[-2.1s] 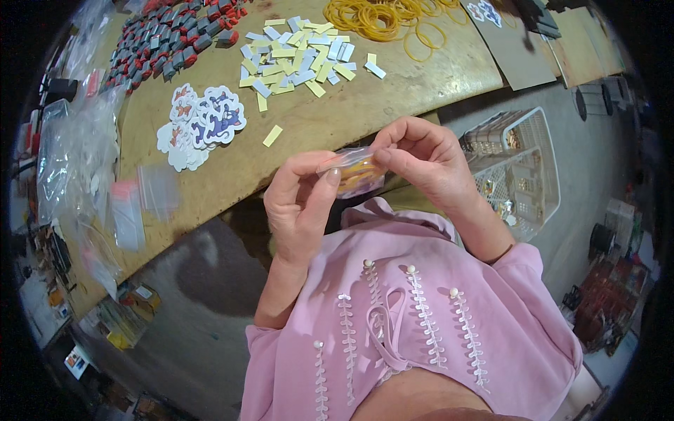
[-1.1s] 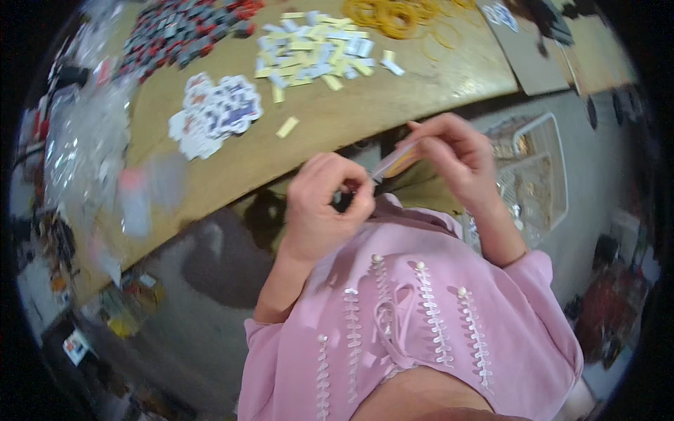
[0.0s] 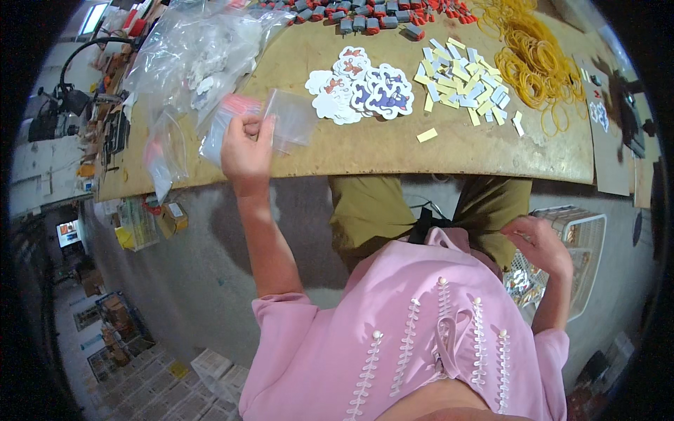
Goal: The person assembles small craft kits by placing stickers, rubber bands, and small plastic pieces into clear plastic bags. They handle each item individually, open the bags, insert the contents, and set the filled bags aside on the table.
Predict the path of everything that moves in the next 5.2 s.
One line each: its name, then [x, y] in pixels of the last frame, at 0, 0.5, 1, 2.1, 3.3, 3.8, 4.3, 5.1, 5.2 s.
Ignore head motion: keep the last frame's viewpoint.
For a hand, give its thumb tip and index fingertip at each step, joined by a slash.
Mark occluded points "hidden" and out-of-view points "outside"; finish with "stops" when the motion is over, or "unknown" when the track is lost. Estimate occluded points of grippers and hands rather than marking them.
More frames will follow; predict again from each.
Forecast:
small clear zip bag: [288, 116] [282, 114] [259, 112] [457, 203] [456, 209] [442, 219] [448, 200] [449, 188] [449, 188]
purple cartoon cat sticker: hidden hidden hidden hidden hidden hidden [370, 79] [448, 200] [448, 201]
left hand: [265, 118]/[256, 123] [262, 115]/[250, 120] [242, 123]/[234, 123] [433, 212]/[457, 206] [446, 216]/[446, 212] [428, 208]/[433, 196] [359, 93]/[357, 83] [431, 201]/[439, 193] [431, 203]/[440, 195]
right hand: [510, 237]/[507, 232] [456, 230]/[450, 221] [449, 228]/[442, 222] [474, 204]/[458, 218] [461, 198]/[459, 217] [464, 233]/[457, 219] [466, 222]/[462, 208] [460, 211]/[460, 198] [460, 212]/[459, 199]

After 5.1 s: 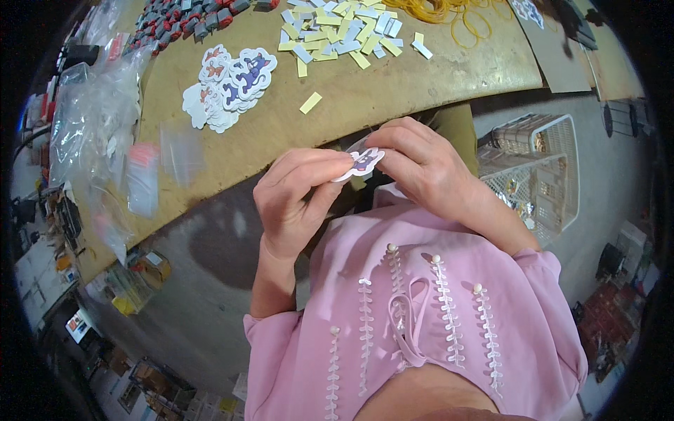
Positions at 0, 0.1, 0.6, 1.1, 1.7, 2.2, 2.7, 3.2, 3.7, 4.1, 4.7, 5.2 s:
small clear zip bag: [361, 149] [362, 149] [362, 151] [364, 162] [364, 167] [363, 166] [361, 172] [359, 177] [357, 183] [358, 186] [357, 188] [357, 178]
purple cartoon cat sticker: [360, 164] [361, 165] [369, 167] [370, 169] [374, 172] [372, 172] [409, 199] [400, 204] [279, 124] [281, 123] [282, 125] [346, 161]
purple cartoon sticker with white back: hidden hidden hidden hidden hidden hidden [408, 198] [399, 203] [279, 127] [286, 131] stops
left hand: [343, 172]/[344, 162] [345, 174]/[347, 164] [354, 189]/[356, 170] [350, 187]/[358, 174] [361, 202]/[363, 179] [349, 195]/[362, 185] [395, 212]/[381, 183] [383, 203]/[377, 180] [285, 149]/[282, 143] [294, 148]/[282, 123] [290, 148]/[283, 133] [322, 175]/[302, 165]
right hand: [384, 169]/[376, 156] [386, 170]/[377, 157] [387, 171]/[376, 159] [379, 182]/[371, 174] [380, 181]/[368, 169] [380, 184]/[369, 173] [375, 204]/[371, 181] [373, 204]/[367, 187] [378, 177]/[372, 170] [380, 179]/[374, 173] [380, 183]/[372, 177] [379, 187]/[366, 172]

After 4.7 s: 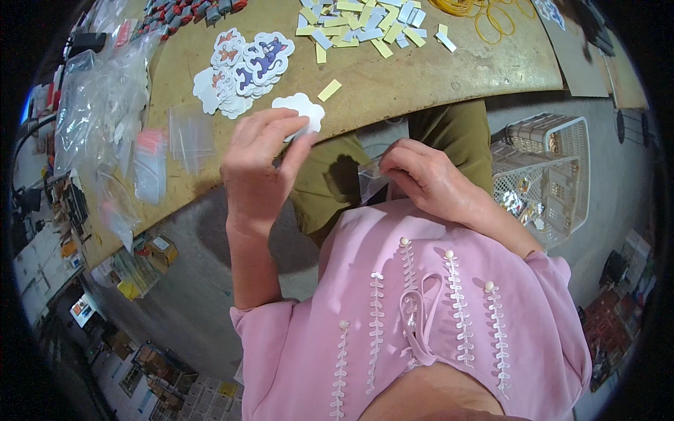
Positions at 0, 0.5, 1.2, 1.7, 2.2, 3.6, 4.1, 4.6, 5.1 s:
small clear zip bag: [373, 179] [374, 170] [377, 171] [366, 183] [379, 181] [369, 182] [371, 160] [371, 151] [376, 155]
purple cartoon cat sticker: [298, 112] [365, 152] [375, 166] [366, 183] [381, 183] hidden hidden hidden hidden
orange cartoon mouse sticker: hidden hidden hidden hidden hidden [209, 95] [188, 104] [362, 169] [369, 173]
left hand: [305, 136]/[299, 120] [340, 166]/[319, 154] [352, 177]/[358, 164] [363, 190]/[360, 176] [226, 111]/[218, 93] [208, 104]/[205, 97] [192, 114]/[186, 112] [344, 166]/[342, 154] [352, 186]/[357, 162]
right hand: [396, 176]/[389, 169] [396, 180]/[384, 164] [397, 186]/[379, 174] [391, 192]/[377, 180] [403, 184]/[390, 171] [396, 183]/[385, 176] [399, 181]/[388, 166] stops

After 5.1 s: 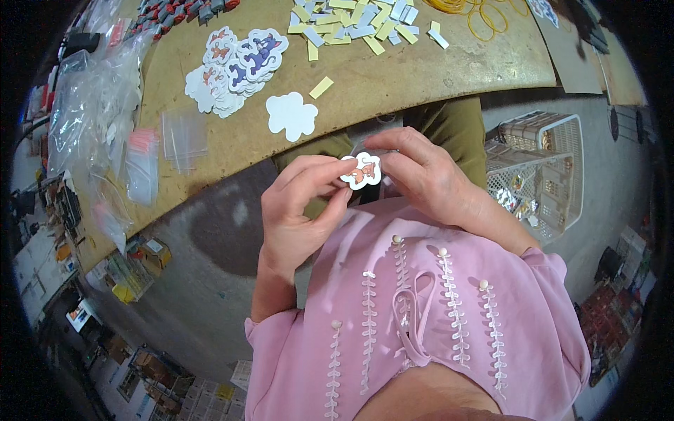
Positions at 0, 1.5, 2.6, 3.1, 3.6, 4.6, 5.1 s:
small clear zip bag: [369, 153] [374, 150] [373, 142] [388, 155] [396, 138] [395, 139] [434, 122]
small adhesive strip: hidden [309, 39] [370, 138] hidden hidden hidden hidden
small red plastic piece: hidden hidden hidden hidden hidden outside [440, 92]
left hand: [344, 184]/[349, 160] [303, 48]/[304, 32] [366, 142]/[366, 130] [274, 45]/[275, 35] outside outside [422, 77]/[425, 65]
right hand: [387, 178]/[382, 165] [394, 178]/[392, 163] [389, 166]/[388, 146] [411, 163]/[406, 149] [426, 149]/[423, 140] [414, 167]/[412, 149] [449, 135]/[444, 119]

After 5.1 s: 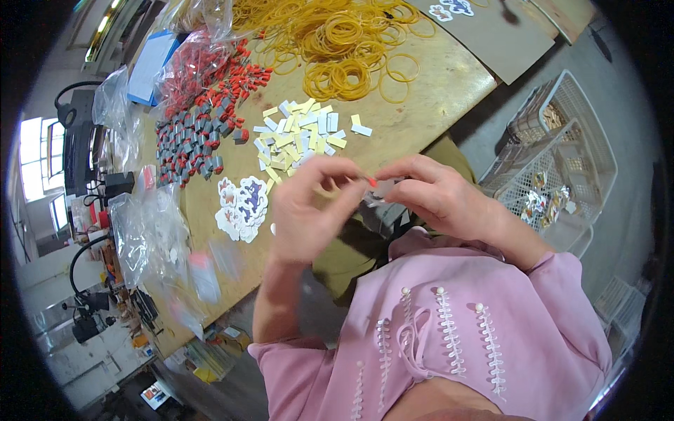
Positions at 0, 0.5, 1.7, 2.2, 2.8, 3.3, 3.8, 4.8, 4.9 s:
small clear zip bag: [383, 203] [381, 210] [385, 207] [388, 205] [375, 214] [365, 233] [361, 232] [360, 257] [359, 257]
small red plastic piece: [372, 182] [383, 206] [388, 207] [391, 207] [376, 214] hidden hidden hidden hidden
bunch of yellow rubber bands: hidden [339, 84] [321, 96] [306, 85] [307, 177] [356, 216] [358, 226] [358, 252] [358, 253]
left hand: [354, 178]/[351, 168] [332, 95]/[333, 83] [302, 90]/[304, 86] [284, 84]/[287, 79] [280, 188]/[288, 178] [343, 217]/[341, 209] [361, 247]/[357, 230] [357, 266]/[350, 251] [356, 266]/[350, 250]
right hand: [403, 206]/[389, 198] [402, 217]/[394, 210] [405, 222]/[398, 211] [408, 217]/[400, 209] [395, 223]/[385, 215] [375, 232]/[360, 228] [377, 235]/[362, 231] [374, 260]/[358, 256] [374, 258]/[359, 255]

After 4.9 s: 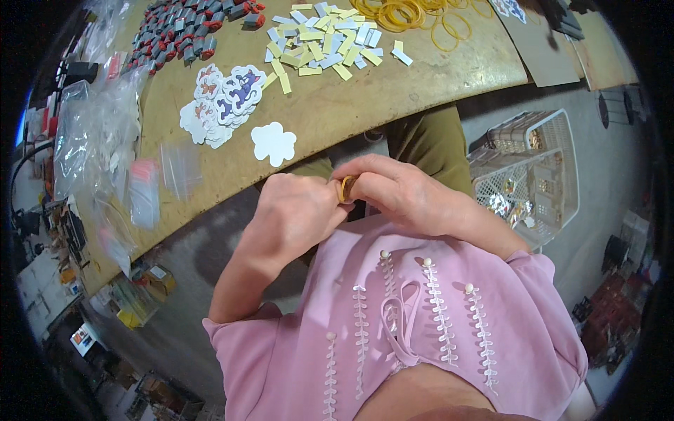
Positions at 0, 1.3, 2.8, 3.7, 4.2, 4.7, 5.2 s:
small clear zip bag: [349, 194] [353, 162] [378, 166] hidden hidden hidden hidden
bunch of yellow rubber bands: [344, 189] [353, 162] [378, 171] hidden hidden hidden hidden
empty clear zip bag: hidden hidden hidden [179, 162] [157, 161] [324, 183] [343, 191]
left hand: [338, 206]/[336, 185] [337, 168]/[332, 157] [353, 182]/[350, 180] [163, 165]/[158, 171] [152, 172]/[146, 175] [322, 210]/[321, 207] [340, 207]/[329, 196]
right hand: [367, 198]/[355, 189] [371, 163]/[362, 159] [401, 154]/[392, 148] [460, 176]/[460, 172] [362, 203]/[349, 198] [326, 187]/[321, 203] [337, 184]/[346, 194]

